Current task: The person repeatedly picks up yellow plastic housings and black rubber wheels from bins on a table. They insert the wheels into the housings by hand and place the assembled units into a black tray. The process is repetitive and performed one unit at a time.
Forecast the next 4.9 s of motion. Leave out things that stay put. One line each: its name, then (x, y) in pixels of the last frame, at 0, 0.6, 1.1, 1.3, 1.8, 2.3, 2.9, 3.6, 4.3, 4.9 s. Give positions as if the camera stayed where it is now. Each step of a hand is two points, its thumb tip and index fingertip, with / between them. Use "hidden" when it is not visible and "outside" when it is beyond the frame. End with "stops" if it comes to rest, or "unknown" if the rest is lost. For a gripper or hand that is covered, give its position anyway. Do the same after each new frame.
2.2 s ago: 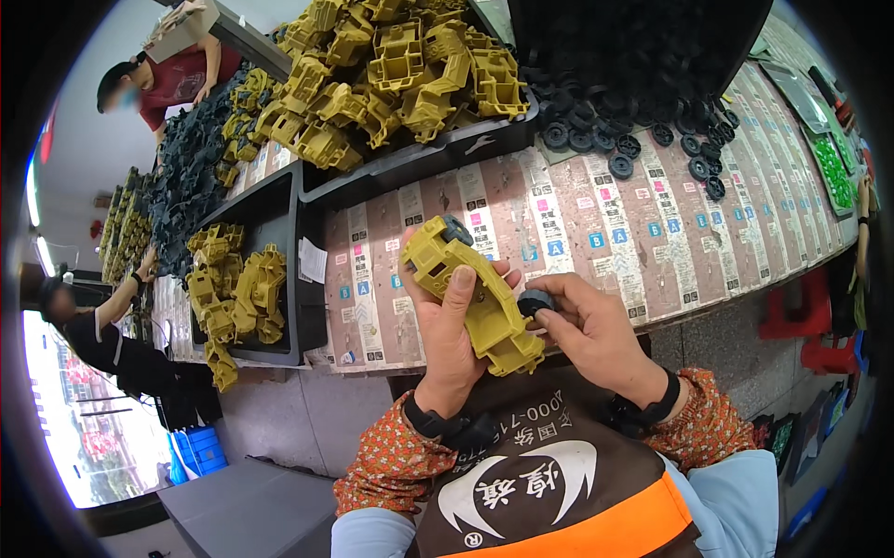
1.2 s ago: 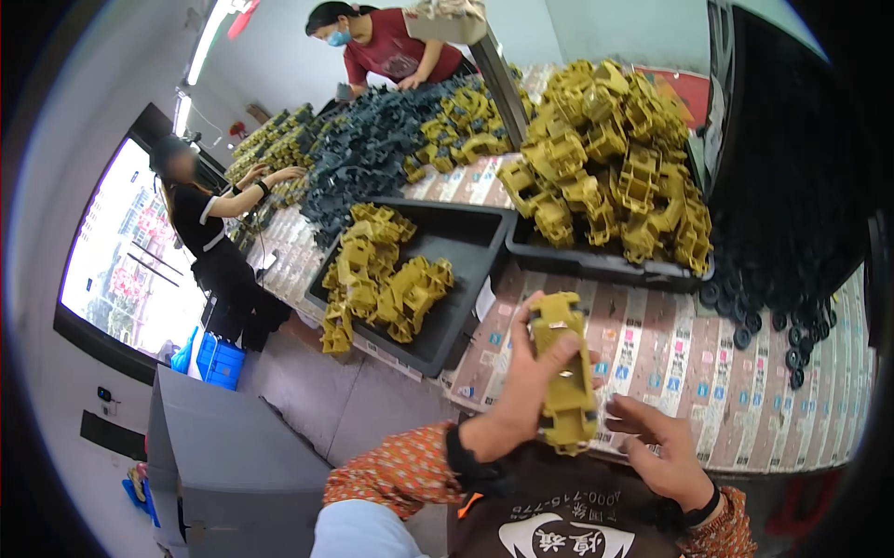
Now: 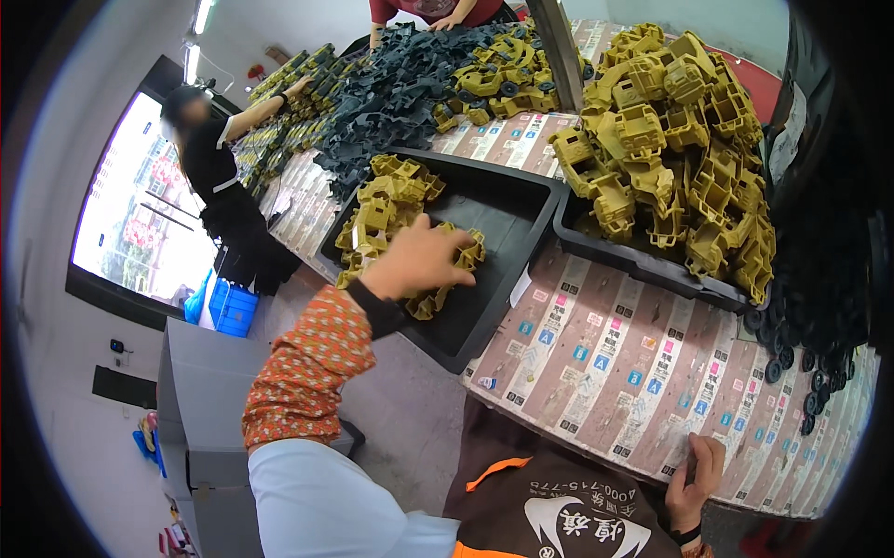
yellow plastic housing: (454, 258) (474, 201) (669, 394) stops
yellow plastic housing: hidden (462, 289) (419, 311) (419, 311) (448, 276) (466, 317) (670, 356) hidden hidden hidden
yellow plastic housing: hidden hidden hidden hidden (411, 222) (510, 184) (595, 286) stops
bunch of yellow plastic housings: hidden hidden hidden hidden hidden hidden hidden (418, 207) (468, 201) (669, 333)
left hand: (462, 274)/(460, 236) (502, 233)/(482, 174) (605, 348)/(614, 293) (403, 248)/(376, 195) (365, 260)/(352, 232) (522, 212)/(508, 165) (447, 193)/(434, 162) (422, 245)/(399, 186) (440, 249)/(431, 194) (618, 385)/(657, 316)
right hand: (690, 468)/(694, 439) (689, 463)/(692, 439) (695, 459)/(687, 440) (672, 446)/(668, 421) (482, 285)/(463, 254) (518, 315)/(506, 295) (708, 374)/(696, 349) (584, 360)/(568, 330) (472, 206)/(508, 167) (702, 355)/(710, 312)

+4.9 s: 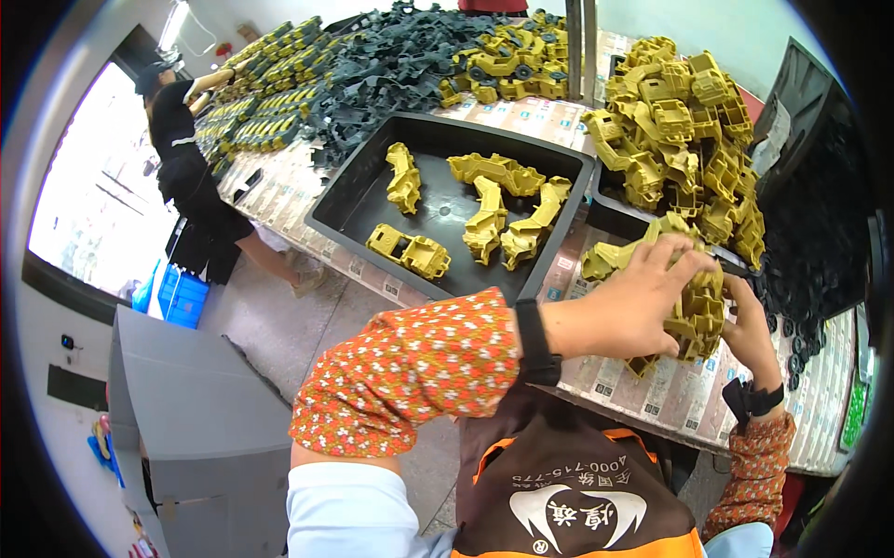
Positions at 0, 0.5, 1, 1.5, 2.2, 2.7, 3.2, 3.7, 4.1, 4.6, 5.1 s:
bunch of yellow plastic housings: (690, 296) (665, 295) stops
yellow plastic housing: (485, 219) (485, 219) (485, 219) (495, 234) (573, 242) (691, 280) (630, 317) (657, 376) (678, 392) (669, 414) (672, 419)
yellow plastic housing: (496, 173) (496, 173) (496, 173) (496, 173) (527, 175) (600, 204) (570, 218) stops
black rubber wheel: hidden hidden hidden hidden (792, 386) (756, 401) (741, 392) (738, 393) (696, 400) (676, 389) (679, 389)
left hand: (668, 335)/(707, 266) (318, 234)/(279, 236) (426, 219)/(416, 205) (466, 208)/(452, 214) (488, 225)/(484, 186) (598, 308)/(573, 212) (569, 333)/(536, 266) (602, 386)/(596, 342) (635, 386)/(632, 354) (654, 412)/(643, 379) (655, 415)/(646, 388)
right hand: (713, 317)/(718, 280) (685, 354)/(683, 312) (620, 396)/(612, 369) (759, 391)/(767, 375) (789, 386)/(795, 377) (754, 398)/(758, 381) (739, 400)/(747, 376) (738, 406)/(745, 379) (698, 414)/(700, 376) (678, 404)/(678, 367) (681, 404)/(687, 369)

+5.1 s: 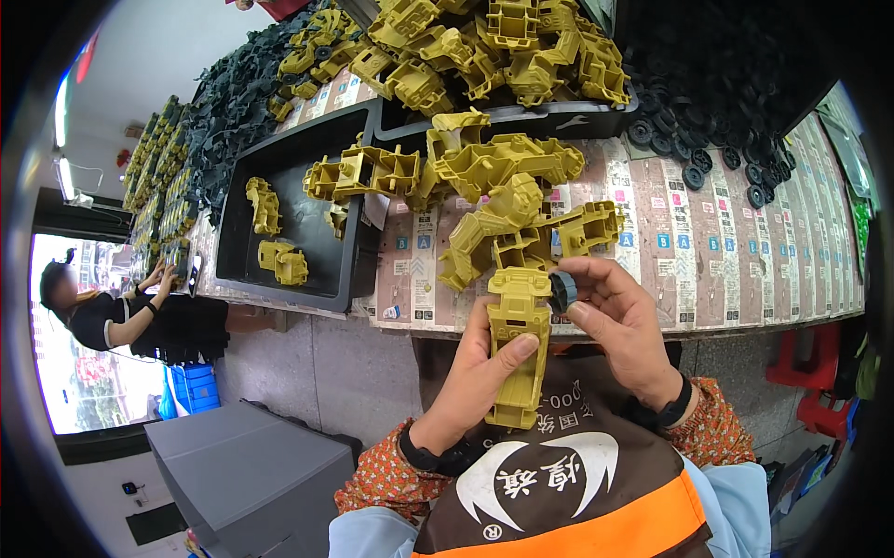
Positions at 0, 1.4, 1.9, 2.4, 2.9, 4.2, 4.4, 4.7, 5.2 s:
yellow plastic housing: (518, 345) (507, 295) (502, 275) (505, 285) (509, 286) (521, 341) (529, 349) (534, 347) (539, 345)
black rubber wheel: (562, 292) (517, 227) (494, 203) (508, 219) (500, 214) hidden hidden hidden hidden
black rubber wheel: hidden (692, 179) (582, 306) (580, 313) (578, 321) hidden hidden hidden hidden
black rubber wheel: hidden hidden (693, 198) (693, 198) (693, 198) (588, 298) (568, 299) stops
left hand: (533, 334)/(521, 303) (512, 277)/(517, 262) (505, 252)/(499, 227) (527, 283)/(487, 248) (533, 294)/(498, 244) (491, 306)/(520, 287) (514, 317)/(517, 273) (527, 325)/(512, 270) (547, 334)/(525, 274)
right hand: (571, 309)/(565, 263) (699, 191)/(696, 167) (592, 327)/(570, 281) (582, 373)/(561, 285) (639, 313)/(607, 256) (587, 326)/(587, 271) (572, 322)/(566, 271) (574, 325)/(569, 272) (579, 325)/(575, 280)

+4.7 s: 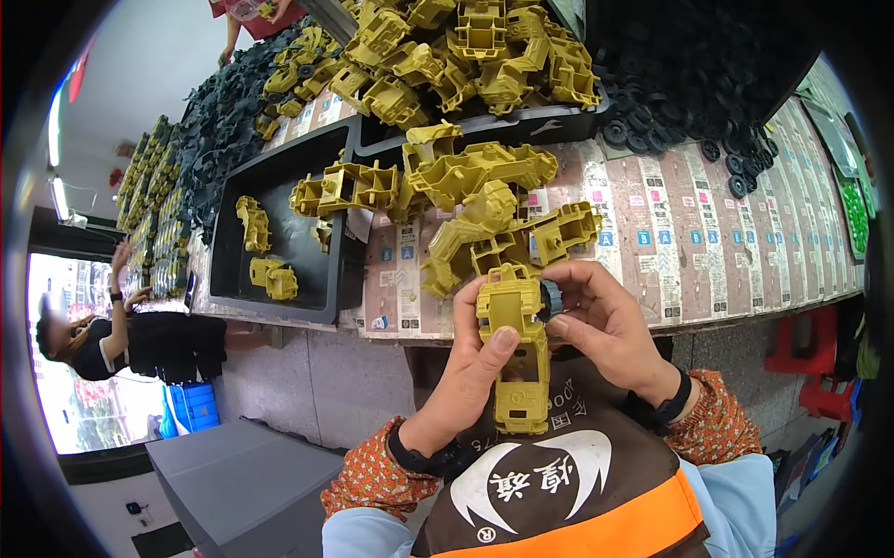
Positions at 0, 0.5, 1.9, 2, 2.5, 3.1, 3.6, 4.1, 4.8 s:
yellow plastic housing: (515, 349) (520, 346) (447, 269) (451, 270) (445, 279) (353, 231) (265, 67) hidden hidden
yellow plastic housing: (253, 225) (253, 225) (253, 225) (253, 225) (253, 225) (253, 225) (253, 225) (253, 225) (221, 201)
black rubber wheel: (549, 299) (550, 302) (428, 205) (434, 204) (429, 220) hidden hidden hidden hidden
black rubber wheel: hidden hidden (571, 250) (548, 286) (532, 305) (337, 112) (280, 63) hidden hidden
left hand: (506, 327)/(492, 275) (526, 335)/(504, 279) (447, 248)/(424, 217) (459, 253)/(419, 216) (478, 270)/(374, 225) (346, 199)/(315, 176) (228, 83)/(237, 84) (223, 196)/(224, 199) (208, 211)/(215, 197)
right hand: (554, 325)/(547, 274) (560, 325)/(554, 282) (591, 249)/(569, 220) (563, 297)/(537, 265) (555, 338)/(527, 283) (568, 309)/(516, 245) (723, 292)/(712, 268) (720, 257)/(707, 237) (728, 185)/(725, 166)

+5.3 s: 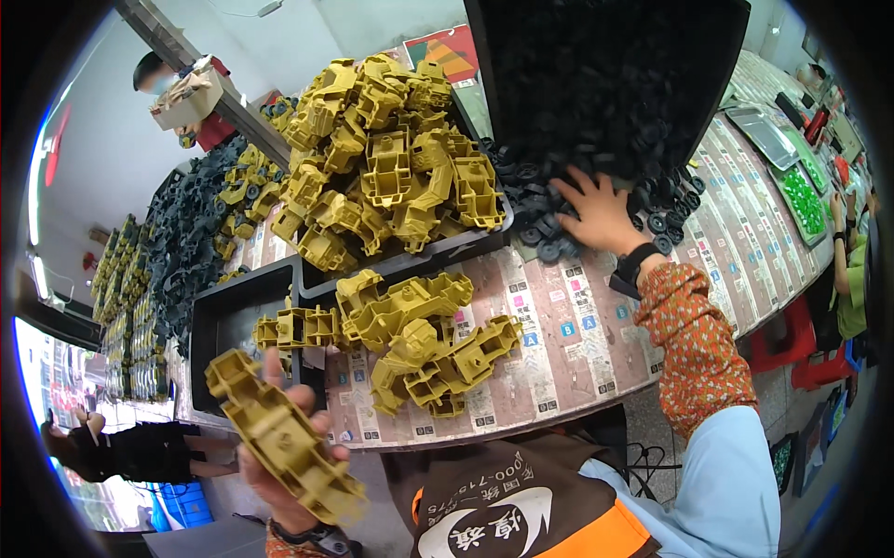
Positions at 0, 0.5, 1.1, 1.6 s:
yellow plastic housing: (284, 435) (469, 394) (422, 403) (464, 394)
bunch of black rubber wheels: (587, 216) (570, 256) stops
left hand: (238, 438)/(272, 358) (444, 380)/(477, 347) (403, 384)/(436, 366) (460, 386)/(485, 351)
right hand: (563, 220)/(560, 181) (608, 260)/(592, 228) (747, 273)/(759, 262) (705, 300)/(702, 272)

